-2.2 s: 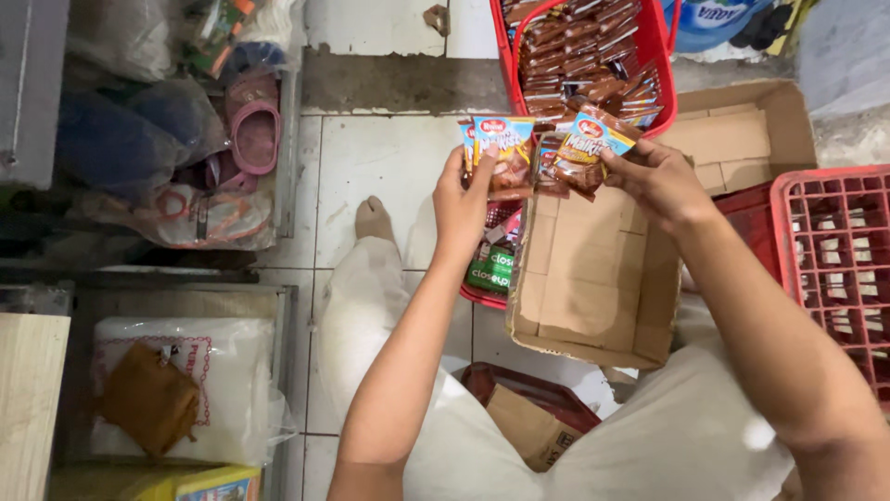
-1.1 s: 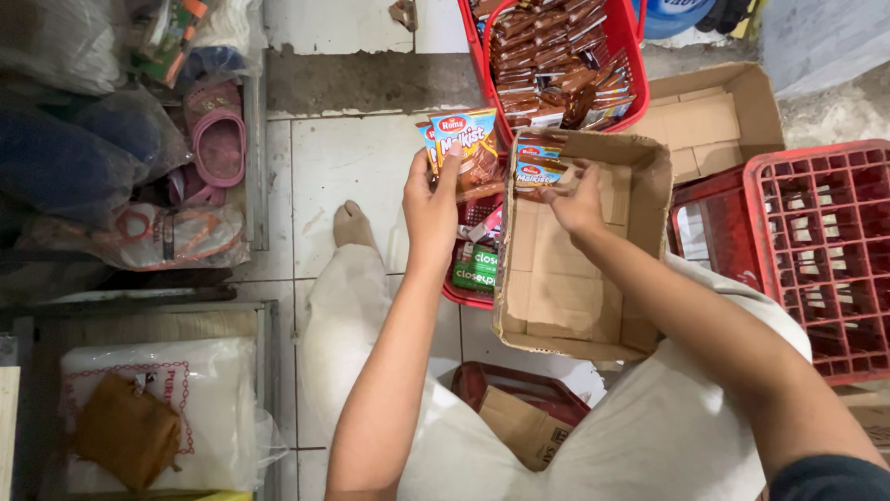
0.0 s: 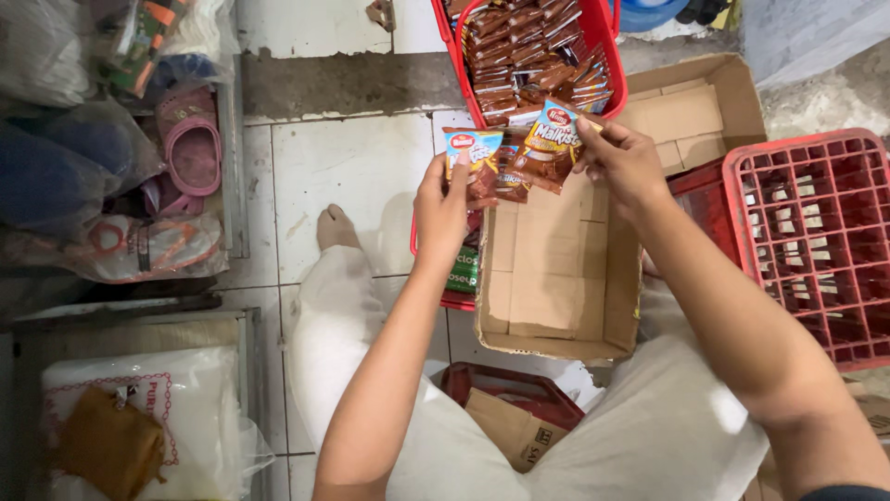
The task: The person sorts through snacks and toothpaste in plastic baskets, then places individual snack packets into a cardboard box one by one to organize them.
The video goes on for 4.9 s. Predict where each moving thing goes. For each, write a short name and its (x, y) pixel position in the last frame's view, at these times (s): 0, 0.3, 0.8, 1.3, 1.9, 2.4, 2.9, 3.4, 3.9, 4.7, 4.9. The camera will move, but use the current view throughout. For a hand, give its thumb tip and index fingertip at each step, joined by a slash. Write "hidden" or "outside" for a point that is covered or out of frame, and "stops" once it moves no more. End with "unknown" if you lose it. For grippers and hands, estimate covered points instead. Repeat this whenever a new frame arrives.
blue and brown Malkist snack packet: (552, 146) (530, 172) (528, 176) (523, 172) (526, 168) (530, 177) (535, 187) (540, 199) (522, 179) stops
blue and brown Malkist snack packet: (474, 164) (474, 179) (506, 227) (514, 225) (504, 206) (514, 184) (486, 165) (462, 162) (464, 165) stops
left hand: (463, 156)/(472, 154) (464, 170)/(470, 170) (497, 217)/(493, 219) (508, 222)/(503, 221) (495, 207)/(491, 199) (501, 181)/(496, 172) (469, 164)/(466, 172) (446, 164)/(447, 163) (448, 166)/(449, 171) (451, 168)/(457, 167) (454, 167)/(458, 169)
right hand: (583, 124)/(574, 130) (550, 163)/(549, 168) (520, 194)/(547, 171) (515, 190)/(532, 164) (525, 193)/(552, 152) (569, 145)/(554, 154) (549, 192)/(547, 161) (553, 203)/(553, 184) (525, 188)/(538, 173) stops

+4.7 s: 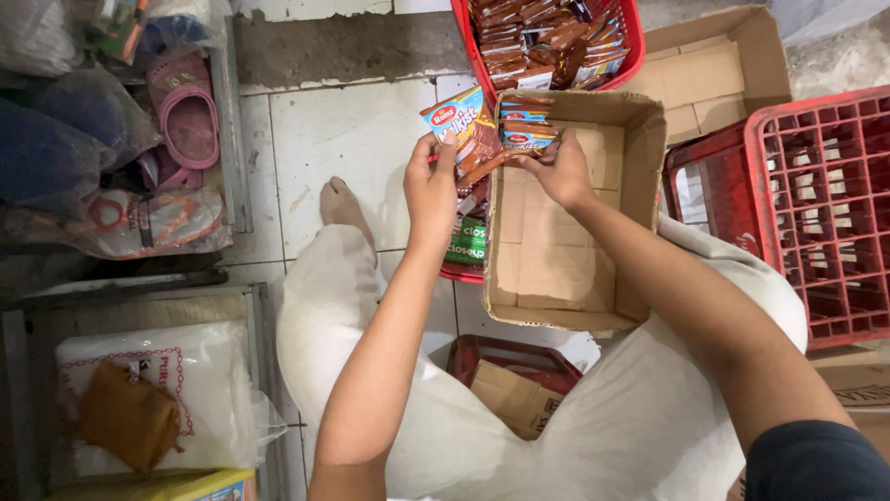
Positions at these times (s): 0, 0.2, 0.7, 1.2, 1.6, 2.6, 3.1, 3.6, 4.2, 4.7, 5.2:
blue and brown Malkist snack packet: (464, 134) (468, 135) (477, 133) (534, 149) (533, 154) (532, 144) stops
bunch of Malkist snack packets: (602, 53) (602, 53) (602, 53) (602, 53) (602, 53) (602, 53) (602, 53) (602, 53) (602, 53) (572, 42) (561, 48)
left hand: (450, 137)/(456, 136) (453, 136)/(458, 138) (462, 138)/(464, 144) (520, 149)/(515, 139) (505, 201)/(492, 155) (524, 191)/(510, 152) (538, 108)/(546, 61) (529, 107)/(518, 71) (527, 121)/(520, 89) (528, 126)/(524, 95) (530, 127)/(524, 98)
right hand: (521, 158)/(550, 144) (524, 161)/(544, 141) (537, 167)/(549, 134) (537, 158)/(534, 137) (539, 169)/(559, 163) (566, 157)/(576, 153) (611, 85)/(602, 27) (583, 80)/(563, 65) (576, 83)/(552, 87) (575, 82)/(554, 78) (578, 105)/(550, 68)

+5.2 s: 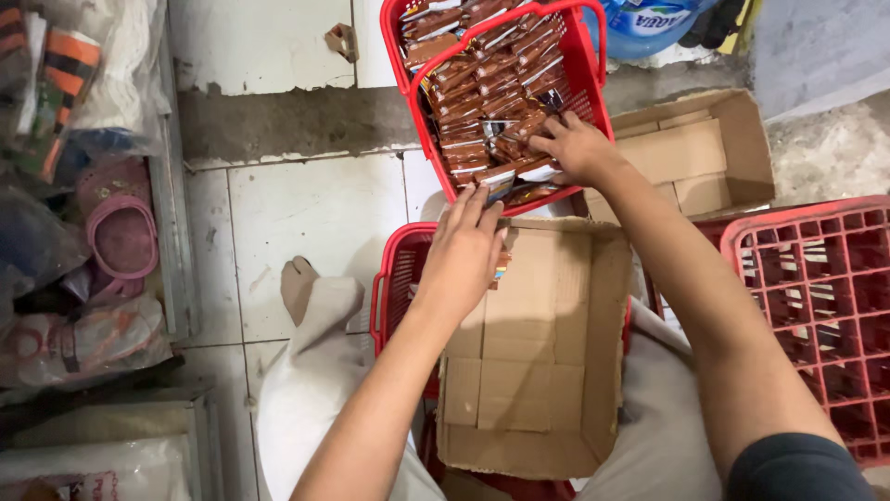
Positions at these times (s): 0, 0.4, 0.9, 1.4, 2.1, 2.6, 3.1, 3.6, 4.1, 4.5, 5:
bunch of Malkist snack packets: (535, 150) (535, 152) (562, 161) (551, 465) (520, 483) outside (492, 438) (479, 458) (475, 452) (487, 455) (518, 441)
blue and brown Malkist snack packet: hidden hidden hidden hidden (528, 294) (535, 323) (529, 304) (534, 304) (540, 280) (545, 281) (551, 269)
left hand: (502, 234)/(497, 203) (500, 233)/(494, 204) (493, 248)/(482, 207) (468, 256)/(526, 270) (486, 280)/(512, 265) (507, 296)/(507, 259) (487, 277)/(470, 255) (484, 284)/(487, 254) (488, 286)/(477, 242) (507, 298)/(490, 241) (477, 271)/(462, 218)
right hand: (559, 179)/(530, 142) (559, 181)/(527, 146) (571, 167)/(557, 120) (556, 337)/(524, 315) (529, 377)/(484, 331) (510, 340)/(587, 244) (514, 325)/(527, 248) (521, 308)/(560, 224) (538, 301)/(562, 228) (541, 297)/(546, 232) (548, 280)/(554, 227)

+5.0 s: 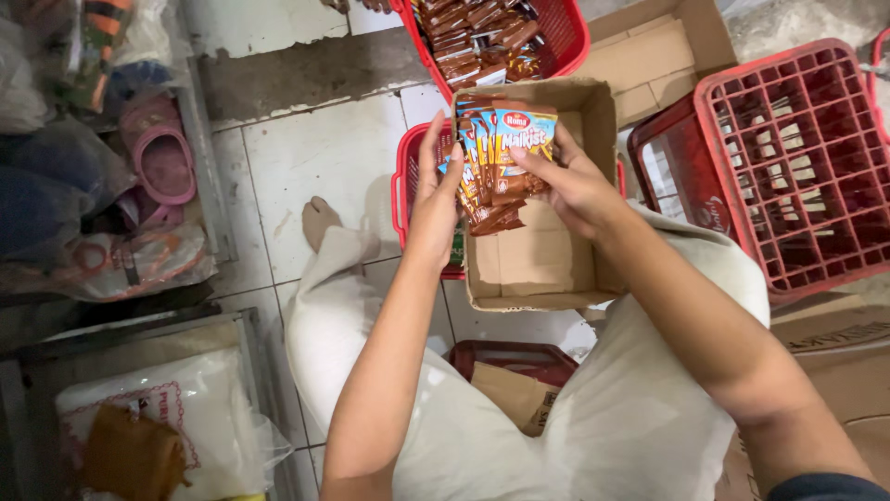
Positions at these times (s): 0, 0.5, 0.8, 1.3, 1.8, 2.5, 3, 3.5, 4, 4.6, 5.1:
bunch of Malkist snack packets: (489, 170) (510, 157) (498, 165) (505, 164) (488, 155) (422, 151) (418, 149) (419, 148) (420, 150) (422, 149) (439, 150)
blue and brown Malkist snack packet: (523, 147) (542, 134) (531, 151) (551, 146) (561, 143) (506, 164) (498, 163) (497, 163) (494, 163) (497, 158) (498, 155)
blue and brown Malkist snack packet: hidden hidden hidden hidden (511, 140) (433, 128) (428, 124) (430, 123) (432, 129) (433, 126) (451, 131)
left hand: (458, 152)/(442, 116) (475, 162)/(480, 158) (502, 162)/(491, 151) (512, 166)/(502, 155) (502, 164)/(486, 146) (420, 152)/(410, 142) (417, 151)/(409, 138) (418, 150)/(409, 138) (422, 154)/(411, 146) (424, 153)/(413, 145) (440, 159)/(428, 146)
right hand: (520, 153)/(523, 117) (543, 137)/(540, 115) (529, 158)/(521, 143) (550, 153)/(548, 134) (564, 149)/(554, 139) (505, 170)/(511, 155) (496, 174)/(518, 170) (500, 171)/(516, 157) (491, 185)/(525, 127) (489, 174)/(516, 121) (519, 160)/(533, 130)

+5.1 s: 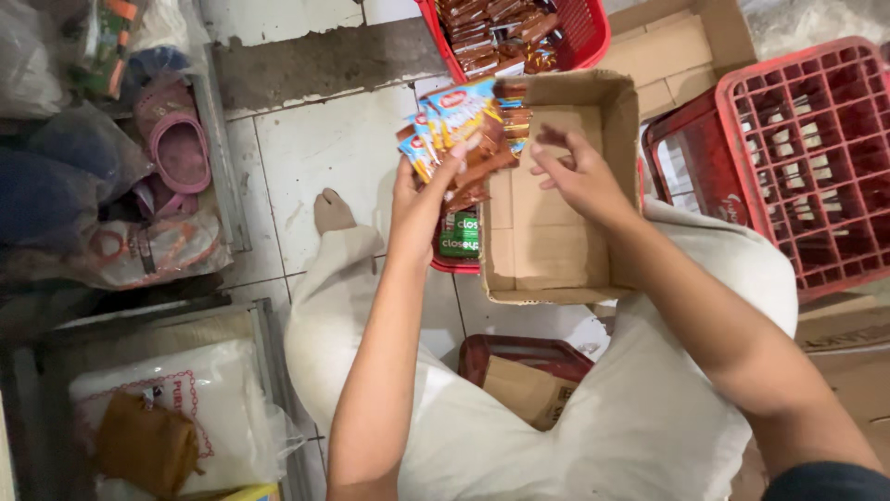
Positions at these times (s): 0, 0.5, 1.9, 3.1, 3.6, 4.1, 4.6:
bunch of Malkist snack packets: (456, 142) (512, 171) (509, 179) (419, 138) (464, 141) (492, 163) (420, 149)
blue and brown Malkist snack packet: (469, 122) (550, 163) (553, 176) (511, 156) hidden hidden hidden
blue and brown Malkist snack packet: hidden hidden hidden (432, 115) (487, 124) (546, 133) (517, 172)
left hand: (458, 151)/(445, 138) (530, 185)/(512, 155) (526, 192)/(510, 169) (417, 135)/(410, 125) (470, 148)/(453, 127) (495, 153)/(492, 144) (414, 140)/(411, 127)
right hand: (536, 153)/(551, 122) (572, 134)/(570, 134) (577, 143)/(576, 129) (520, 165)/(541, 137) (554, 116)/(542, 110) (560, 125)/(558, 118) (536, 179)/(539, 169)

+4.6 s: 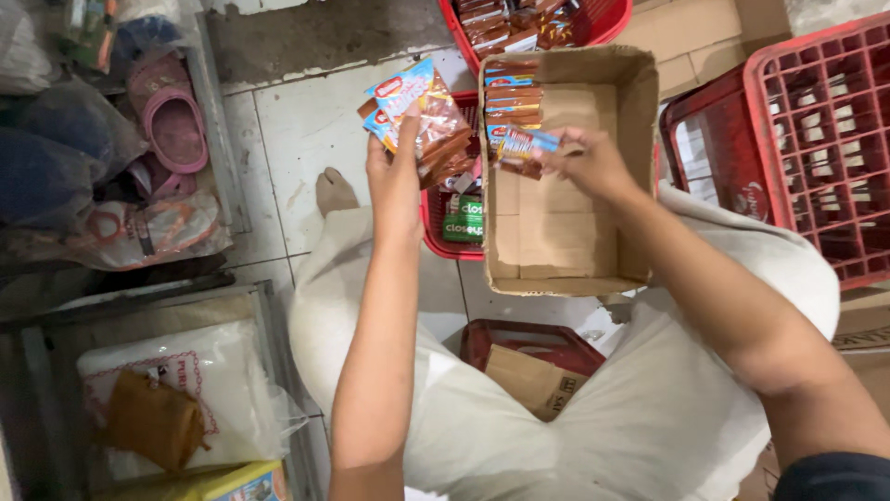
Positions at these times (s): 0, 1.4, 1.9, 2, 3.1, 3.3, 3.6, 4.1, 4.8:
bunch of Malkist snack packets: (417, 122) (489, 143) (436, 124) (428, 120) (438, 133) (439, 131) (451, 137) (483, 153) (428, 134)
blue and brown Malkist snack packet: (424, 109) (516, 135) (558, 101) (560, 114) (515, 155) (513, 156) (513, 156) hidden hidden
blue and brown Malkist snack packet: hidden hidden (446, 119) (438, 116) (453, 128) (453, 127) (464, 132) (516, 146) (517, 163)
left hand: (410, 113)/(408, 100) (508, 145)/(477, 102) (439, 114)/(428, 98) (429, 112)/(410, 89) (450, 123)/(426, 95) (452, 122)/(427, 91) (462, 128)/(442, 105) (492, 131)/(492, 114) (410, 122)/(412, 109)
right hand: (540, 157)/(543, 147) (540, 120)/(534, 101) (580, 92)/(587, 87) (576, 105)/(587, 99) (528, 163)/(549, 137) (549, 155)/(570, 129) (595, 98)/(605, 83) (539, 132)/(534, 117) (536, 172)/(541, 161)

